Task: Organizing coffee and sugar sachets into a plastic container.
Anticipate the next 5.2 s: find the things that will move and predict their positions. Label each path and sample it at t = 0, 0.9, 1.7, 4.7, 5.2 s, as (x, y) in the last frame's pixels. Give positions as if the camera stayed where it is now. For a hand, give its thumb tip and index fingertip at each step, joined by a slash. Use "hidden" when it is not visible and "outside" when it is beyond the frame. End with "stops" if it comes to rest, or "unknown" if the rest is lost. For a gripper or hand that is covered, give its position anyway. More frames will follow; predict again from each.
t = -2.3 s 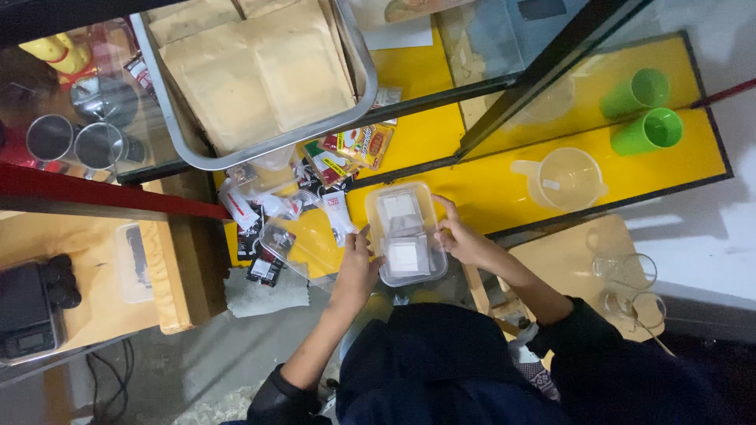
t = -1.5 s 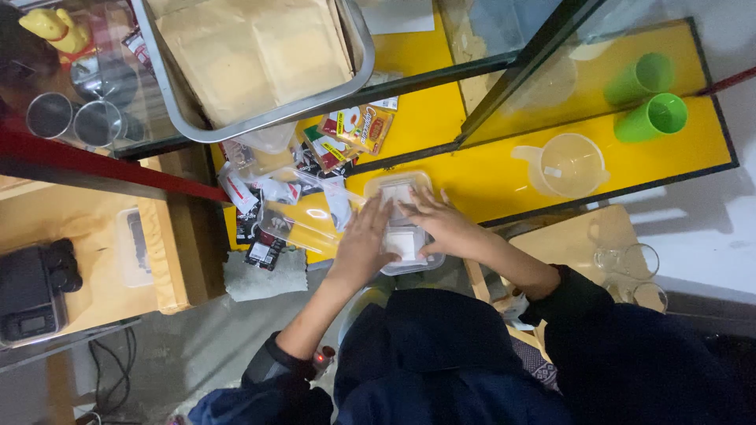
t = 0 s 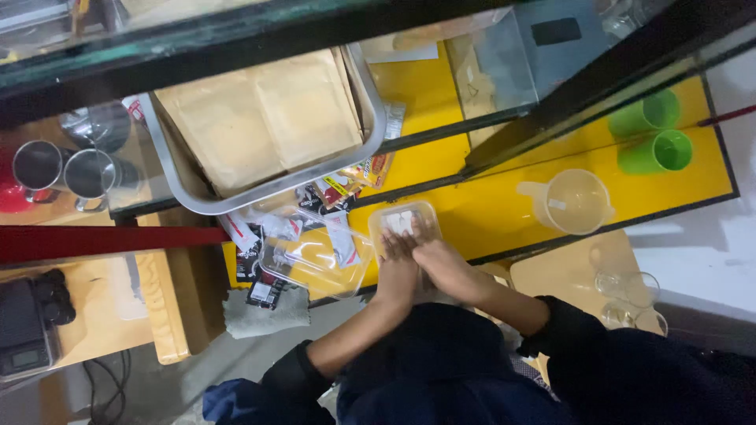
clear plastic container of white sachets: (406, 242) (410, 241) (432, 257) stops
left hand: (405, 260)/(402, 231) (398, 246)/(395, 225) (305, 224)/(215, 200) outside outside
right hand: (418, 261)/(406, 239) (434, 260)/(416, 223) (416, 112)/(413, 108) unknown

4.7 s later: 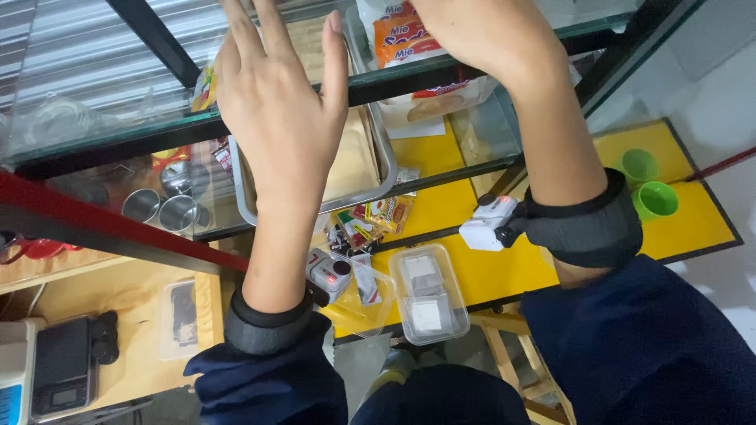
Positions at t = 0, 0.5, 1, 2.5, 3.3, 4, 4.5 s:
clear plastic container of white sachets: (428, 294) (428, 294) (428, 294) (457, 307) (411, 267) (551, 47) (546, 7)
left hand: (329, 23)/outside (330, 32)/outside (316, 82)/(289, 56) (427, 379)/(411, 355) (354, 379)/(302, 298) (471, 146)/(398, 38) (442, 73)/outside

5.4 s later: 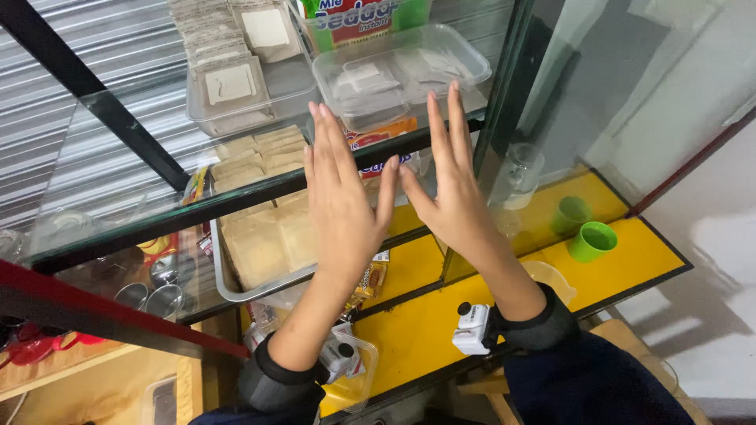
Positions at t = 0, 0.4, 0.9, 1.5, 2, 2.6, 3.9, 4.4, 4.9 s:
empty clear plastic container: (351, 374) (351, 374) (351, 374) (322, 362) (366, 339) (363, 342) (365, 331) (365, 331) (384, 337)
grey cleaning cloth: outside outside outside outside outside outside (331, 387) (377, 345) (384, 337)
black coffee sachet: (265, 387) (265, 387) (265, 387) (265, 387) (265, 387) (265, 387) (291, 355) (294, 359) (294, 359)
left hand: (394, 161)/(326, 113) (386, 191)/(321, 135) (267, 317)/(254, 294) (304, 399)/(302, 398) (340, 363)/(337, 359) (302, 418)/(296, 403) outside (319, 417)/(325, 408) (386, 357)/(371, 330)
right hand: (397, 170)/(429, 96) (408, 195)/(429, 131) (343, 291)/(328, 265) (360, 343)/(358, 333) (404, 351)/(408, 349) (367, 373)/(364, 363) (345, 377)/(339, 355) (378, 354)/(372, 337) (400, 310)/(396, 296)

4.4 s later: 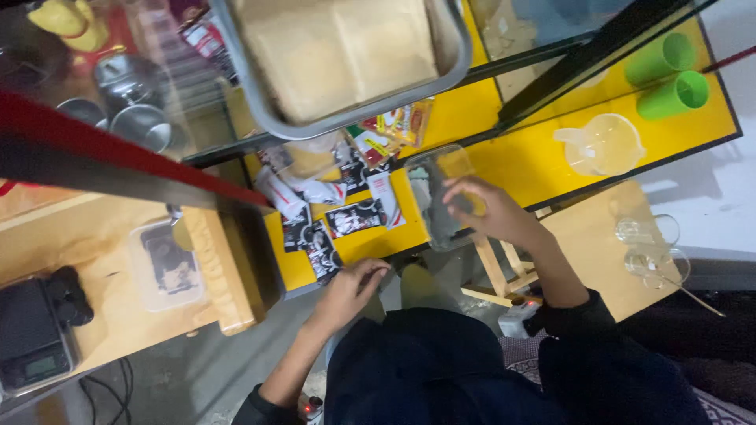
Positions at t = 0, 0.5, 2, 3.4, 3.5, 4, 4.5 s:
empty clear plastic container: (446, 195) (441, 198) (424, 206) (419, 211) (419, 210) (424, 210) (412, 208)
grey cleaning cloth: (439, 207) (440, 193) (420, 183) (427, 220) (417, 208) (437, 208) (405, 199)
left hand: (382, 276)/(385, 267) (442, 218)/(427, 189) (417, 194)/(412, 172) (422, 232)/(428, 223) (414, 220)/(420, 213) (429, 221)/(430, 218) (404, 214)/(411, 204)
right hand: (451, 218)/(445, 199) (457, 168)/(453, 152) (443, 178)/(438, 157) (443, 176)/(439, 166) (442, 178)/(437, 170) (445, 180)/(436, 161) (440, 181)/(436, 169)

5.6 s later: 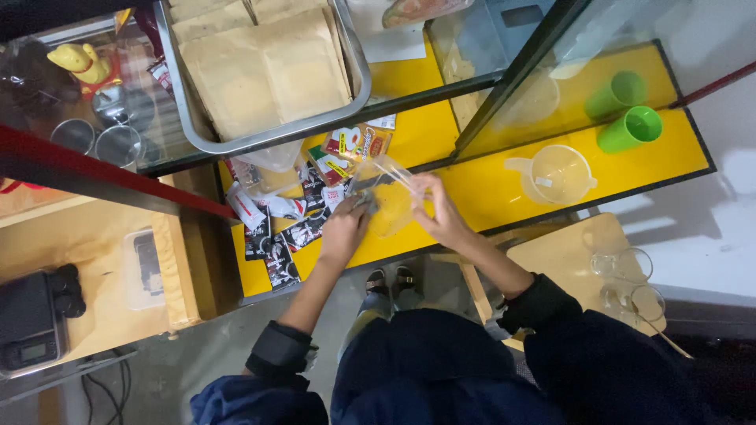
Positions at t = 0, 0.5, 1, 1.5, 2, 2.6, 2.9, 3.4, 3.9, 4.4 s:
empty clear plastic container: (387, 195) (379, 195) (374, 197) (381, 215) (385, 206) (400, 212) (416, 215) (400, 215) (404, 218) (409, 219)
grey cleaning cloth: (365, 201) (375, 215) (385, 225) (395, 230) (385, 213) (377, 210) (381, 210) (381, 214) (382, 212) (391, 216)
left hand: (366, 216)/(367, 205) (380, 225)/(381, 217) (388, 238)/(388, 229) (391, 247)/(392, 240) (386, 229)/(389, 218) (379, 227)/(382, 218) (379, 228)/(377, 224) (390, 231)/(388, 218) (380, 230)/(380, 222) (395, 232)/(397, 221)
right hand: (415, 201)/(417, 180) (399, 220)/(405, 185) (401, 218)/(402, 188) (402, 214)/(380, 185) (423, 228)/(399, 192) (434, 220)/(401, 195) (449, 209)/(412, 189) (405, 225)/(396, 183) (408, 210)/(395, 184) (405, 207)/(392, 185)

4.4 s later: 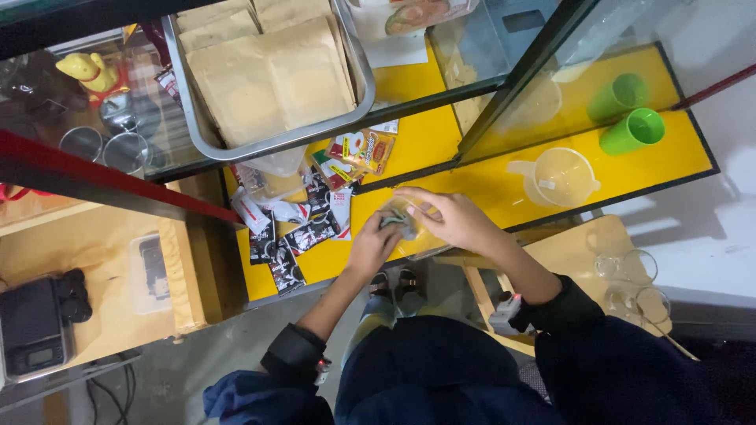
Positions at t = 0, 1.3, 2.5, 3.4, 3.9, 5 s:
empty clear plastic container: (413, 224) (402, 236) stops
grey cleaning cloth: (396, 221) (385, 247) (434, 142) stops
orange cappuccino sachet: (371, 150) (371, 150) (371, 150) (384, 156) (401, 223) (393, 215)
left hand: (400, 236)/(401, 226) (385, 240)/(381, 228) (375, 216)/(365, 193) (361, 202)/(352, 181) (396, 236)/(380, 222) (392, 239)/(393, 220)
right hand: (409, 213)/(396, 191) (384, 201)/(371, 182) (416, 196)/(417, 170) (408, 166)/(413, 162) (415, 196)/(411, 189) (412, 232)/(406, 225)

